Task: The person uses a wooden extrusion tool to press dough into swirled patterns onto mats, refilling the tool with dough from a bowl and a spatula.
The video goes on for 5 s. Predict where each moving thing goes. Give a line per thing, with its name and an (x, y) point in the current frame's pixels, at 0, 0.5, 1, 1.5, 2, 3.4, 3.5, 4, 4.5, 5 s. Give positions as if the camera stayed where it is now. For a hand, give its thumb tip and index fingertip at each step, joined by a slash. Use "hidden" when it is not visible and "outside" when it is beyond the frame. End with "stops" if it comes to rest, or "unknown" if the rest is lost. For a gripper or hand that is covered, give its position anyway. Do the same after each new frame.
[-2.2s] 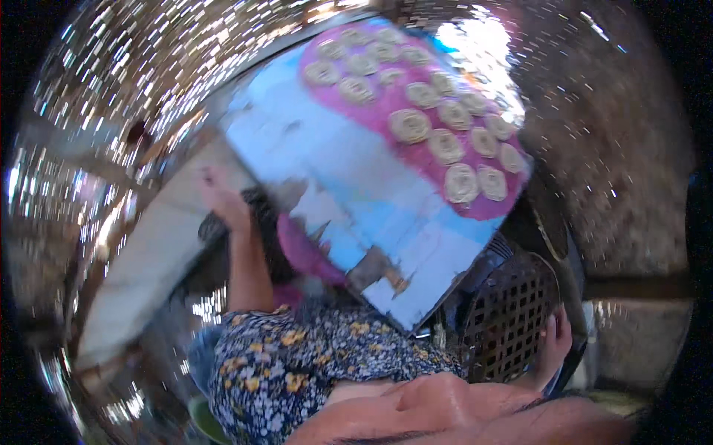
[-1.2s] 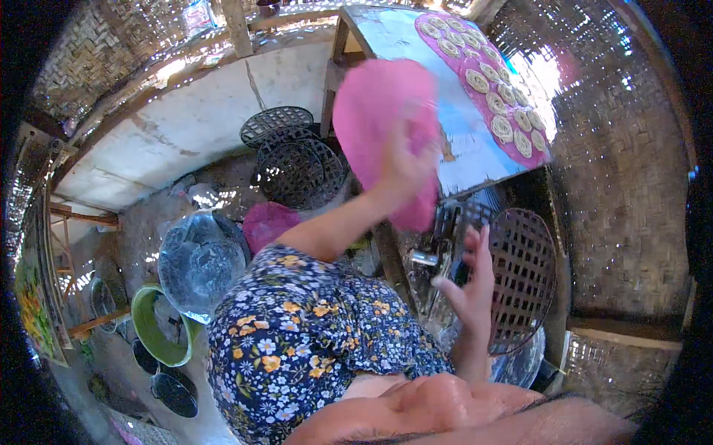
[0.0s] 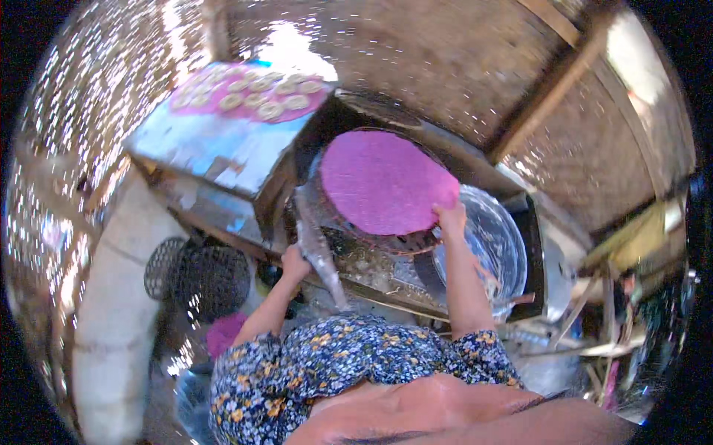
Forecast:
pink mesh mat: (384, 182) (396, 168) stops
wooden press handle with metal barrel: (312, 251) (348, 206) (425, 215) (402, 156) (336, 94) (204, 145) (218, 145) (279, 128) (456, 215) (447, 188)
wooden press handle with plunger: (323, 249) (372, 214) (482, 204) (565, 248) (419, 163) (300, 209) (316, 217) (374, 223) (482, 237) (458, 226)
dough-coated wooden spatula: hidden (510, 301) (510, 301) (508, 301) (505, 300) (476, 304) (475, 304) (508, 289) (547, 219) (551, 209)
scoop of pale dough: hidden hidden hidden hidden hidden (452, 299) (451, 299) (482, 282) (503, 204) (506, 178)
left hand: (314, 257)/(306, 247) (362, 212)/(357, 198) (433, 219)/(432, 203) (437, 174)/(421, 175) (348, 97)/(376, 86) (203, 154)/(244, 118) (240, 153)/(262, 120) (364, 160)/(352, 122) (481, 223)/(480, 188) (461, 193)/(456, 168)
right hand: (435, 208)/(450, 193) (408, 195)/(436, 164) (481, 235)/(513, 202) (568, 277)/(577, 289) (499, 290)/(505, 288) (474, 312)/(474, 309) (471, 311)/(473, 310) (520, 297)/(517, 290) (556, 239)/(551, 222) (539, 218)/(540, 209)

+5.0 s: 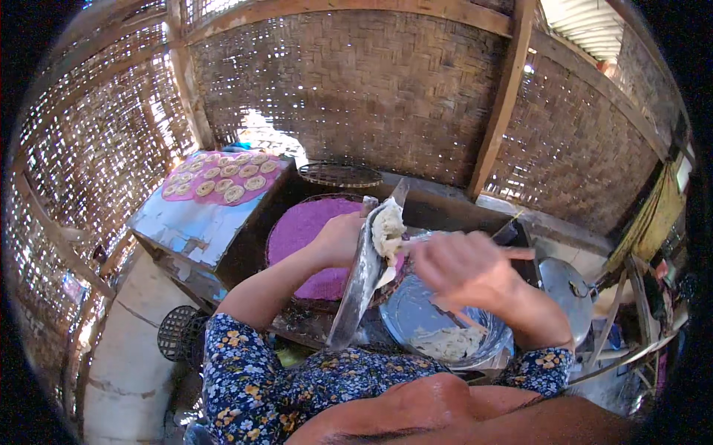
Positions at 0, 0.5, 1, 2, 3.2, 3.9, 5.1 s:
wooden press handle with metal barrel: (373, 247) (377, 253) (368, 222) (388, 206) (371, 195) (304, 220) (327, 265)
wooden press handle with plunger: (377, 280) (356, 283) (382, 270) (406, 257) (412, 248) (382, 288) (357, 249)
dough-coated wooden spatula: (435, 249) (436, 236) (459, 230) (488, 204) (488, 269) (491, 316) hidden
scoop of pale dough: (388, 230) (393, 240) (378, 204) (393, 190) (377, 184) hidden hidden
left hand: (381, 249)/(379, 226) (384, 257)/(382, 230) (380, 227)/(384, 206) (411, 217)/(412, 193) (388, 185)/(395, 181) (302, 244)/(321, 216) (343, 290)/(337, 253)
right hand: (441, 260)/(436, 251) (448, 248)/(445, 239) (481, 247)/(489, 238) (497, 232)/(502, 225) (502, 286)/(506, 277) (427, 277)/(373, 287) (359, 300)/(364, 237)

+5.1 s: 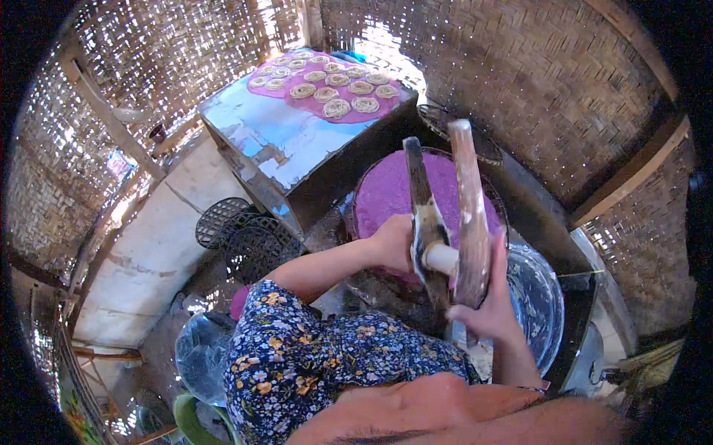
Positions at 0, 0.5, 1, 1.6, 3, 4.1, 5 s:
wooden press handle with metal barrel: (427, 239) (439, 273) (421, 232) (408, 213) (442, 257) (414, 197) (412, 186)
wooden press handle with plunger: (470, 245) (523, 265) (460, 224) (444, 208) (473, 262) (444, 184) (441, 178)
left hand: (431, 275)/(443, 232) (415, 168)/(504, 60) (395, 114)/(426, 117) (335, 103)/(366, 100) (441, 243)/(445, 257) (343, 93)/(392, 76) (322, 90)/(371, 63)
right hand: (451, 309)/(486, 239) (523, 318)/(473, 284) (493, 291)/(458, 271) (487, 317)/(474, 281) (492, 346)/(488, 309) (479, 226)/(457, 241) (485, 254)/(479, 238)

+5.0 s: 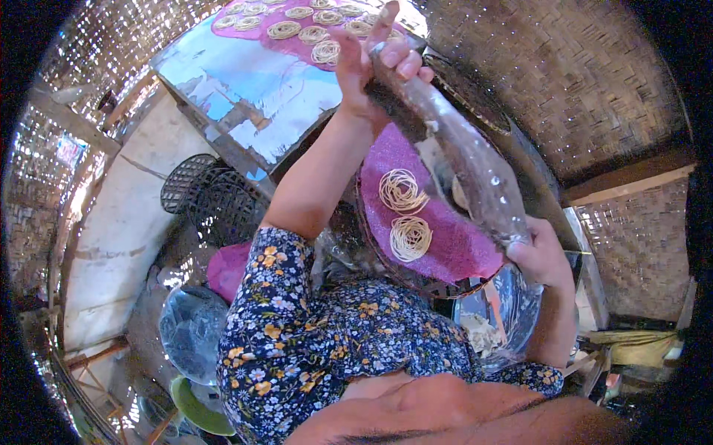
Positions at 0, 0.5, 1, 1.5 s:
wooden press handle with metal barrel: (437, 172) (430, 179) (436, 186) (481, 159)
wooden press handle with plunger: (474, 167) (467, 184) (466, 193) (508, 171)
left hand: (316, 32)/(391, 3) (303, 34)/(389, 5) (433, 162)/(441, 167) (416, 188)/(429, 165)
right hand: (505, 251)/(493, 226) (498, 261)/(487, 229) (498, 267)/(493, 231) (516, 242)/(509, 222)

